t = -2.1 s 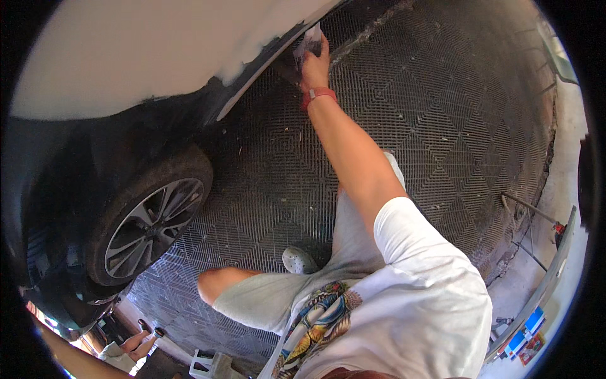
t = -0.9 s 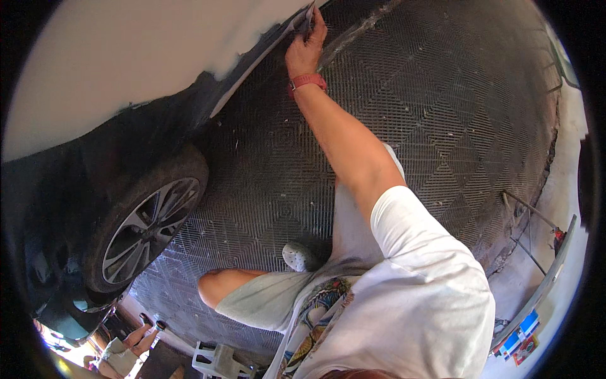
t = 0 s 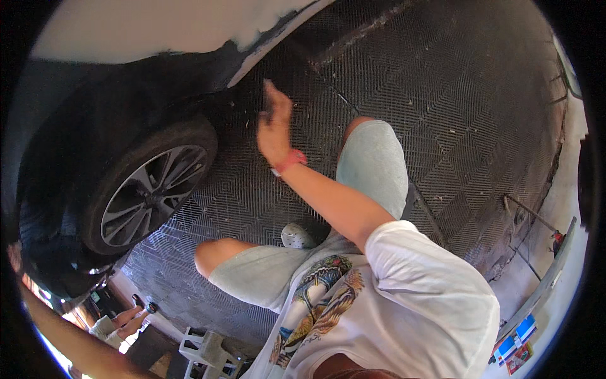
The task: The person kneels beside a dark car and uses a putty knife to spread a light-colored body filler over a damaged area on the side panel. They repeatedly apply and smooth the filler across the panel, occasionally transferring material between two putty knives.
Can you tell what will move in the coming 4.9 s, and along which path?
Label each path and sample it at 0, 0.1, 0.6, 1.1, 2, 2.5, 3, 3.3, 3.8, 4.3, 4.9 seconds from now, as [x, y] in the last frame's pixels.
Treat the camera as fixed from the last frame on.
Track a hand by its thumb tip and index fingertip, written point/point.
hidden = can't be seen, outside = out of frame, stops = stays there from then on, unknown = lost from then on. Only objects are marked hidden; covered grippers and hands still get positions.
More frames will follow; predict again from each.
small metal putty knife: [267, 102] [298, 106] [291, 172] [302, 199] [287, 162] [308, 178] [347, 138] [359, 53] [324, 36] [334, 36] [332, 31]
wide metal putty knife: hidden hidden [248, 174] [261, 173] [238, 166] [98, 197] [37, 225] [56, 313] [90, 345] [88, 341] [86, 348]
right hand: [266, 115]/[267, 86] [289, 118]/[303, 90] [314, 191]/[281, 187] [317, 203]/[291, 179] [321, 191]/[276, 184] [327, 194]/[289, 183] [352, 148]/[354, 114] [354, 64]/[368, 34] [318, 49]/[331, 22] [330, 47]/[338, 20] [324, 47]/[338, 18]

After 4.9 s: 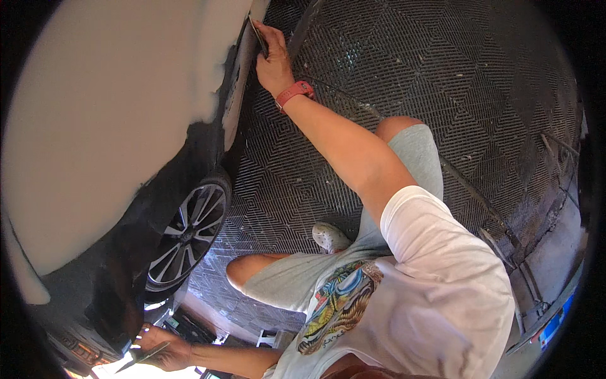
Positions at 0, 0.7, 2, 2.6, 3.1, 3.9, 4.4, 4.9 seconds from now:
small metal putty knife: [259, 38] [237, 119] [262, 41] [234, 153] [280, 20] [241, 103] [229, 157] [274, 177]
wide metal putty knife: [143, 357] [149, 359] [146, 359] [146, 360] [144, 355] [147, 359] [147, 359] [143, 338]
right hand: [264, 55]/[255, 23] [240, 131]/[229, 103] [263, 52]/[260, 29] [234, 168]/[231, 144] [285, 33]/[280, 8] [244, 118]/[233, 87] [230, 173]/[218, 151] [277, 188]/[266, 164]

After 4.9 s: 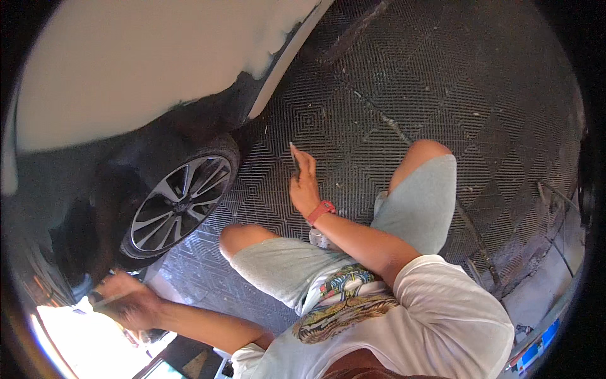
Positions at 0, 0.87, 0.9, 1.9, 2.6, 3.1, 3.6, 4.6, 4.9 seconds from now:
small metal putty knife: [295, 161] [319, 163] [321, 163] [294, 140] [295, 152] [296, 176] [318, 149] [336, 13] [340, 25]
wide metal putty knife: [112, 303] [268, 181] [272, 182] [275, 190] [240, 187] [168, 204] [93, 224] [133, 285] [152, 295]
left hand: [101, 310]/[92, 296] [249, 185]/[253, 167] [251, 183]/[256, 166] [244, 189]/[251, 169] [217, 191]/[218, 170] [150, 227]/[154, 203] [91, 241]/[86, 219] [130, 289]/[125, 268] [137, 287]/[129, 274]
right hand: [295, 174]/[292, 146] [339, 186]/[306, 169] [339, 183]/[306, 164] [322, 158]/[282, 136] [318, 166]/[273, 163] [321, 187]/[280, 186] [325, 161]/[310, 135] [334, 26]/[339, 3] [335, 36]/[339, 11]

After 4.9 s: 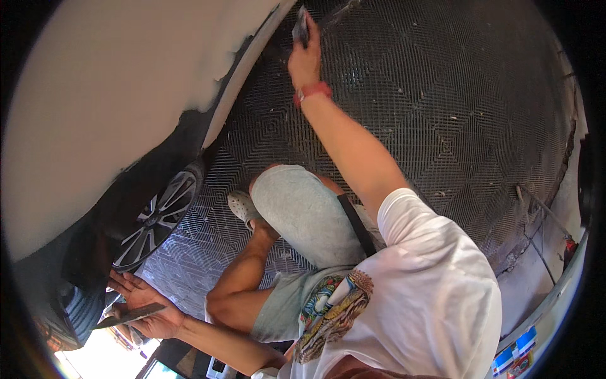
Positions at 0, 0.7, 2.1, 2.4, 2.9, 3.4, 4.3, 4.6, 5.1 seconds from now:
small metal putty knife: [301, 27] [301, 10] [303, 18] [304, 12] [270, 48] [231, 113] [309, 117] [358, 87] [332, 129]
wide metal putty knife: [130, 316] [132, 316] [131, 316] [133, 314] [136, 318] [138, 322] [108, 295] [110, 269] [114, 238]
left hand: [116, 311]/[108, 301] [120, 312]/[120, 311] [120, 311]/[122, 310] [121, 310]/[117, 302] [123, 317]/[119, 311] [122, 325]/[113, 309] [108, 303]/[102, 288] [107, 296]/[96, 262] [112, 264]/[104, 232]
right hand: [295, 40]/[300, 13] [298, 14]/outside [300, 18]/outside [305, 5]/outside [266, 64]/[268, 28] [228, 126]/[225, 96] [303, 132]/[317, 99] [352, 99]/[379, 65] [332, 147]/[364, 91]

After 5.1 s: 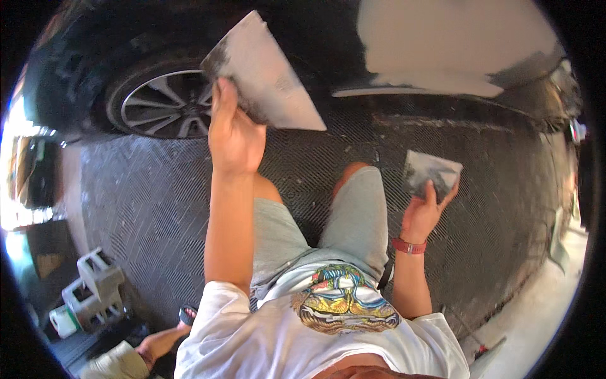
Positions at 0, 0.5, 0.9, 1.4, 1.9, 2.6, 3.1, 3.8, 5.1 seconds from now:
small metal putty knife: [431, 176] [332, 161] [354, 153] [369, 174] [354, 166] [361, 154] [389, 178] [422, 117] [440, 112]
wide metal putty knife: [259, 76] [313, 131] [317, 127] [325, 166] [298, 139] [322, 123] [204, 25] [155, 87] [151, 129]
left hand: [223, 85]/[237, 59] [301, 129]/[306, 123] [307, 120]/[310, 115] [316, 148]/[323, 140] [289, 134]/[283, 122] [313, 123]/[302, 111] [182, 29]/[195, 16] [147, 89]/[157, 62] [139, 127]/[160, 88]
right hand: [429, 183]/[454, 173] [341, 187]/[324, 161] [353, 166]/[356, 141] [376, 167]/[377, 147] [352, 189]/[329, 172] [369, 179]/[345, 155] [385, 192]/[397, 165] [419, 119]/[431, 113] [431, 116]/[447, 109]

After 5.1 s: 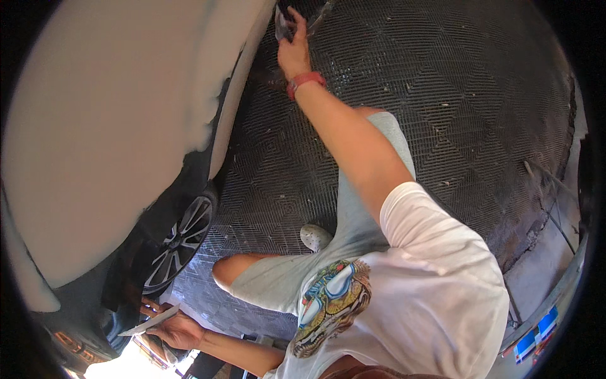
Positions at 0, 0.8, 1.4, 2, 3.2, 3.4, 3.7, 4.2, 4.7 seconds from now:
small metal putty knife: [283, 25] [251, 73] [227, 151] [222, 196] [270, 41] [254, 65] [240, 107] [223, 171] [224, 193]
left hand: [147, 328]/[137, 305] [150, 329]/[139, 316] [151, 331]/[136, 310] [151, 332]/[140, 328] [151, 330]/[138, 322] [151, 329]/[140, 322] stops
right hand: [283, 39]/[284, 13] [251, 84]/[246, 54] [227, 164]/[218, 141] [234, 210]/[215, 193] [266, 53]/[264, 22] [255, 80]/[248, 49] [241, 118]/[231, 92] [225, 179]/[212, 163] [237, 203]/[216, 196]

